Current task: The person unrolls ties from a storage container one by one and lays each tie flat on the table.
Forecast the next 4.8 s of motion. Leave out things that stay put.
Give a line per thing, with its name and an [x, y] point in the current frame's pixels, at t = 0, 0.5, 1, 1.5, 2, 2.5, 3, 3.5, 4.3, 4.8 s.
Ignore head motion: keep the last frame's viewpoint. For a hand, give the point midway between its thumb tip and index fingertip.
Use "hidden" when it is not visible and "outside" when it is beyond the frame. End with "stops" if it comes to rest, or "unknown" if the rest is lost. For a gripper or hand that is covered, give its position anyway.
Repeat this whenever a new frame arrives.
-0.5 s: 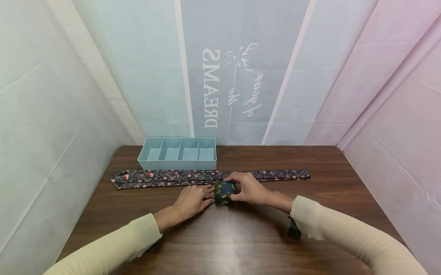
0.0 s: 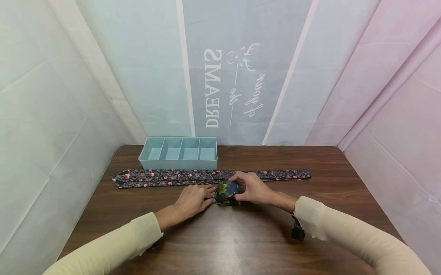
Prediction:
navy tie with green flowers: [227, 192] [229, 192] [233, 192] [238, 193] [240, 194] [240, 196] [239, 195] [239, 193] [242, 194] [243, 195]
left hand: [217, 199] [220, 196] [226, 200] [227, 200] [221, 201] [216, 202] [223, 197] [229, 200] [226, 201] [222, 202]
right hand: [235, 190] [239, 191] [239, 191] [243, 192] [246, 193] [250, 194] [248, 193] [243, 191] [246, 190] [251, 192]

